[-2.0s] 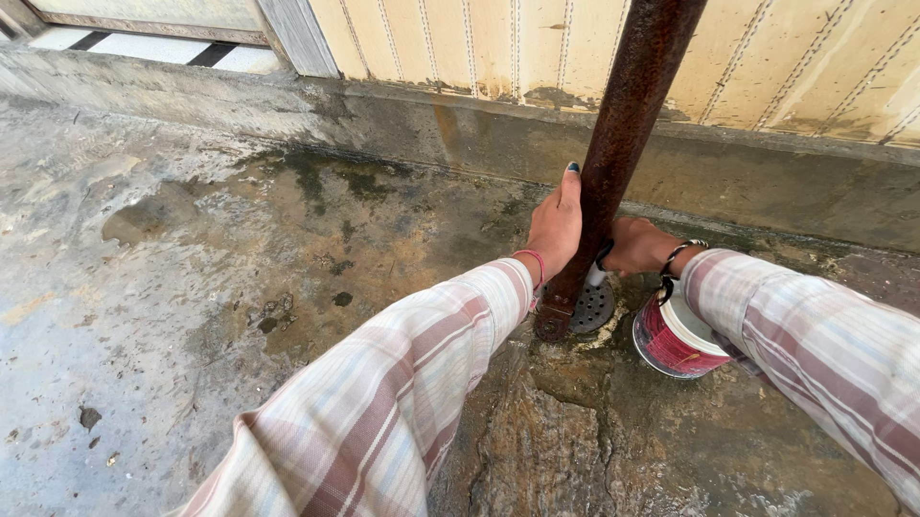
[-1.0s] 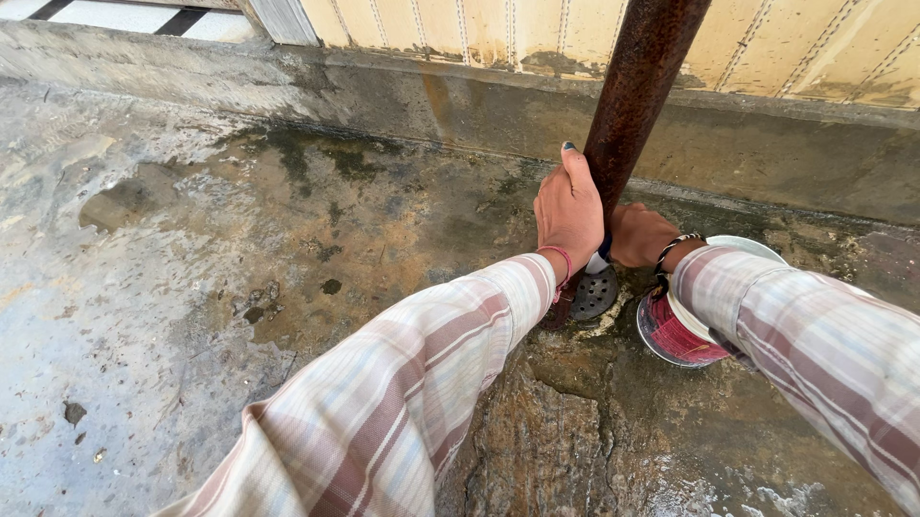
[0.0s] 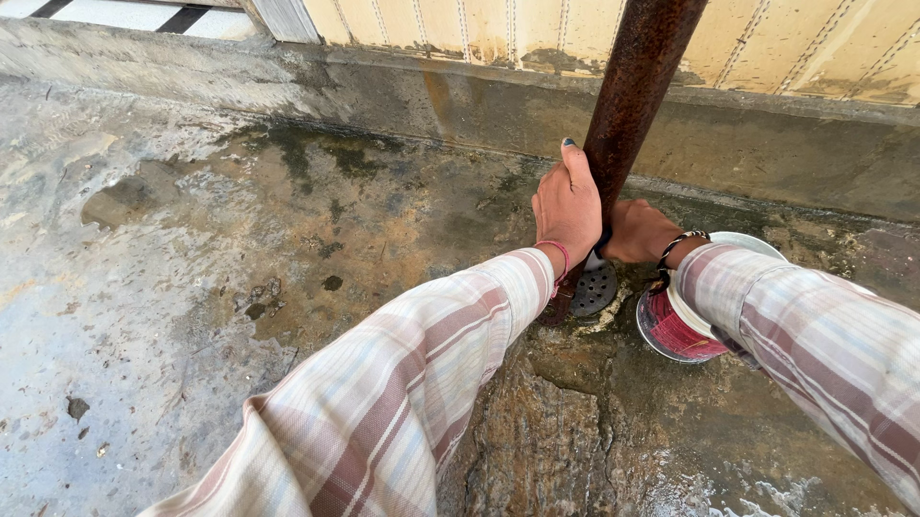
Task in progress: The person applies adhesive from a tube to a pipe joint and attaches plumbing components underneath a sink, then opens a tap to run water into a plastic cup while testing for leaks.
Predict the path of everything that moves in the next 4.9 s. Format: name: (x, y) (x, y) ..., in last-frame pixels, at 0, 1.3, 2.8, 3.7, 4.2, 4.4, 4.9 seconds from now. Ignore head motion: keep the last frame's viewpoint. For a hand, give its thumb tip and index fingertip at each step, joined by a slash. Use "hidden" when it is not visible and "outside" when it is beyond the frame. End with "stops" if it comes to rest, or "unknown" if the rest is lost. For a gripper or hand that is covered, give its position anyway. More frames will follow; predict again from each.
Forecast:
small blue scrub brush with white bristles: (597, 254) (599, 276) (601, 267) (596, 272) (607, 240) (612, 236) (609, 245)
left hand: (569, 141)/(589, 188) (567, 140)/(586, 192) (566, 141)/(586, 187) (572, 141)/(588, 190) (571, 144)/(574, 182) (578, 143)/(592, 174) (537, 220)/(552, 222)
right hand: (602, 252)/(622, 235) (610, 264)/(612, 257) (607, 261)/(599, 248) (609, 263)/(616, 261) (606, 218)/(607, 220) (600, 218)/(597, 222) (587, 218)/(577, 218)

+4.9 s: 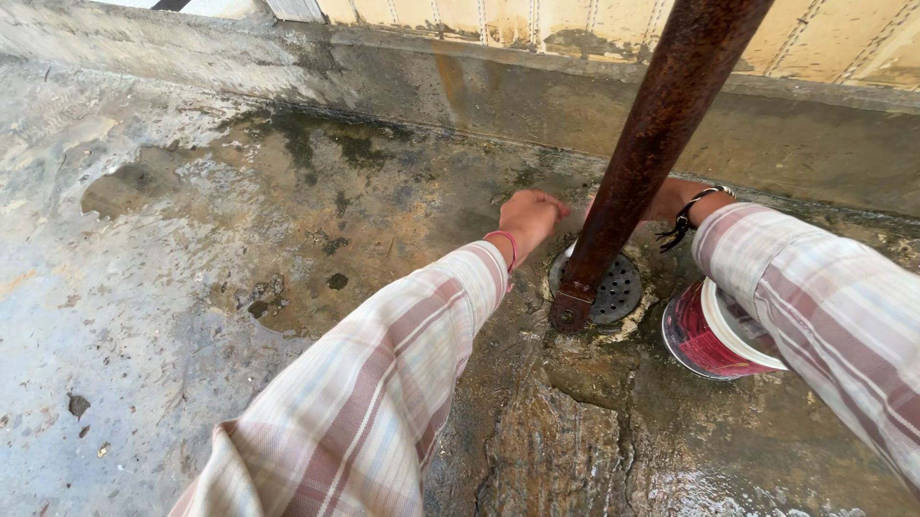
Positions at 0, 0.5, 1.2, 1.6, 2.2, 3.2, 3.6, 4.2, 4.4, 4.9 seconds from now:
small blue scrub brush with white bristles: (625, 238) (622, 247) (615, 264) (617, 255) (754, 225) (735, 211) (725, 204) (625, 177) (627, 203) (571, 229)
left hand: (550, 211)/(566, 213) (555, 224)/(567, 218) (547, 223)/(563, 200) (556, 223)/(566, 213) (557, 212)/(577, 201) (552, 221)/(575, 206) (562, 226)/(574, 239) (569, 220)/(574, 233) (557, 218)/(564, 227) (549, 219)/(554, 239)
right hand: (602, 210)/(592, 210) (626, 223)/(627, 229) (614, 251)/(627, 248) (620, 246)/(622, 229) (730, 199)/(729, 211) (697, 298)/(694, 296) (717, 181)/(699, 192) (630, 195)/(622, 172) (630, 217)/(637, 193) (594, 255)/(584, 225)

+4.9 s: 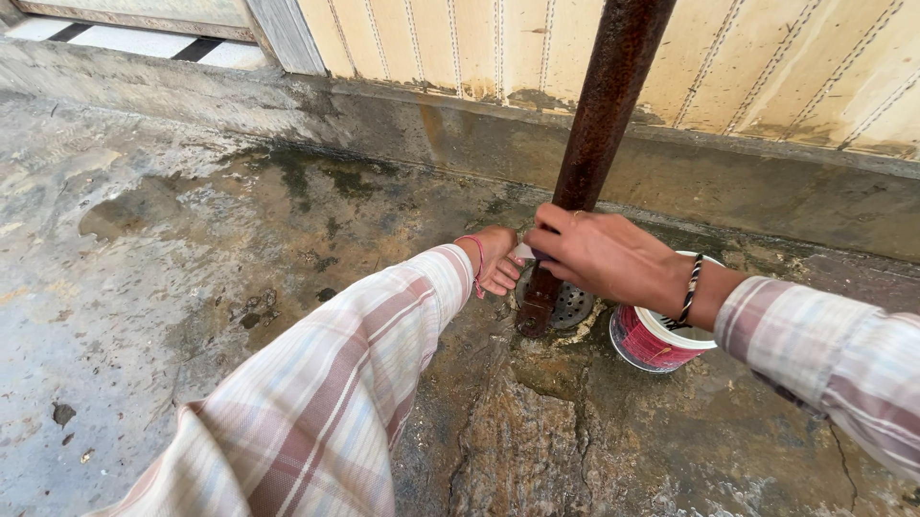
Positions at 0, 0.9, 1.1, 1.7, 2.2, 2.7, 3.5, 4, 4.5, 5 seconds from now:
small blue scrub brush with white bristles: (530, 251) (531, 280) (532, 286) hidden hidden hidden (598, 231) (592, 215) (591, 230) (582, 274)
left hand: (517, 247)/(522, 266) (509, 240)/(521, 255) (512, 244)/(521, 257) (506, 252)/(516, 265) (505, 253)/(515, 267) (509, 246)/(517, 254) (532, 208)/(546, 228) (534, 209)/(550, 223) (534, 216)/(548, 224) (539, 219)/(551, 226)
right hand: (550, 274)/(542, 247) (584, 300)/(557, 287) (576, 299)/(540, 284) (578, 314)/(550, 304) (565, 308)/(544, 299) (600, 309)/(573, 297) (609, 233)/(605, 226) (593, 215)/(587, 214) (589, 244)/(591, 226) (593, 285)/(583, 266)

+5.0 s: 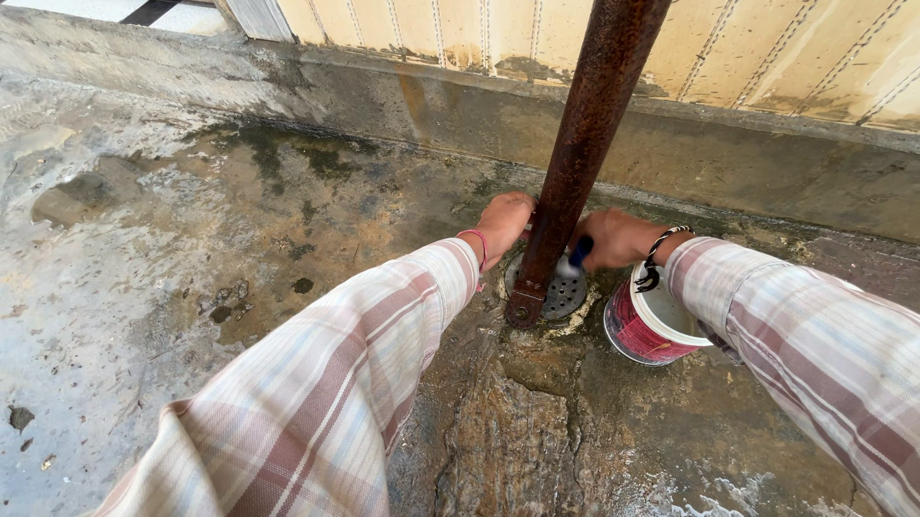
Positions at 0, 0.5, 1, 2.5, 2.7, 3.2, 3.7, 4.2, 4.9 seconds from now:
small blue scrub brush with white bristles: (575, 258) (567, 282) (574, 284) (676, 296) (672, 278) (660, 221) (644, 143) (592, 177) (569, 193)
left hand: (531, 202)/(543, 208) (531, 199)/(540, 209) (533, 195)/(540, 203) (662, 247)/(664, 247) (640, 235)/(649, 244) (569, 311)/(571, 319) (523, 216)/(532, 197) (538, 204)/(556, 170) (541, 205)/(552, 168)
right hand: (586, 270)/(576, 251) (580, 283)/(567, 266) (585, 275)/(576, 267) (681, 293)/(677, 283) (656, 323)/(652, 315) (670, 315)/(646, 298) (667, 137)/(679, 120) (605, 187)/(621, 150) (573, 211)/(588, 168)

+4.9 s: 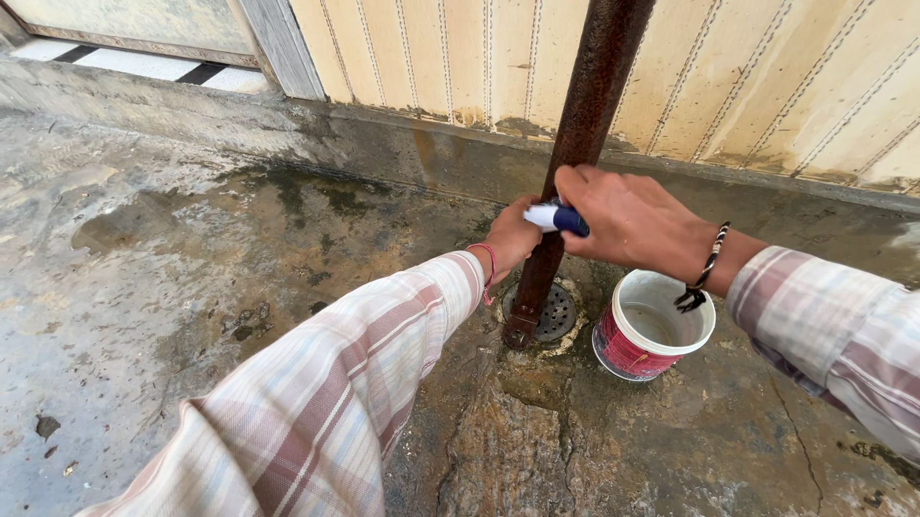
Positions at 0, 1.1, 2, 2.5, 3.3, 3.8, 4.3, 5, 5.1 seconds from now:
small blue scrub brush with white bristles: (556, 218) (586, 238) (569, 263) (590, 235) (563, 235) (593, 213) (558, 218) (600, 229) (607, 236)
right hand: (560, 234)/(572, 197) (624, 253)/(570, 234) (620, 276)/(570, 266) (637, 249)/(586, 239) (576, 255)/(557, 224) (613, 226)/(604, 208) (584, 239)/(577, 215) (631, 245)/(598, 228) (633, 253)/(605, 234)

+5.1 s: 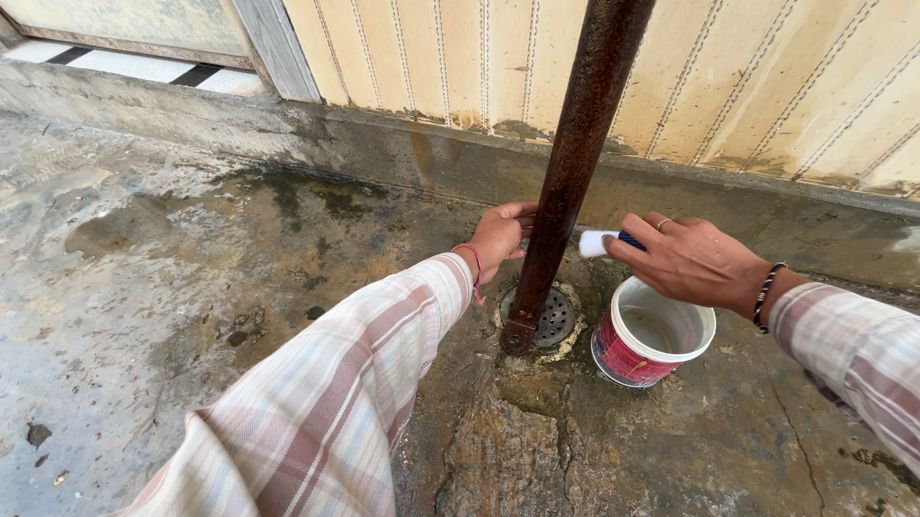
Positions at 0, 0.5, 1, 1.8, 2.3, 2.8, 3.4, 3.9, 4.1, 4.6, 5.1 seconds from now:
small blue scrub brush with white bristles: (611, 243) (581, 232) (560, 236) (590, 255) (606, 243) (570, 259) (596, 251) (667, 325) (641, 329) (680, 280) (566, 269)
left hand: (520, 232)/(545, 207) (524, 224)/(545, 207) (523, 223)/(542, 207) (521, 223)/(543, 207) (520, 219)/(543, 204) (520, 220)/(542, 203) (522, 221)/(546, 202) (516, 220)/(543, 204) (516, 218)/(542, 203) (522, 226)/(547, 209) (523, 240)/(517, 226)
right hand: (637, 260)/(609, 240) (616, 244)/(576, 231) (595, 250)/(562, 239) (607, 280)/(594, 255) (630, 264)/(598, 249) (605, 272)/(568, 255) (620, 269)/(585, 250) (678, 334)/(672, 316) (648, 326)/(651, 323) (677, 288)/(682, 277) (580, 285)/(570, 253)

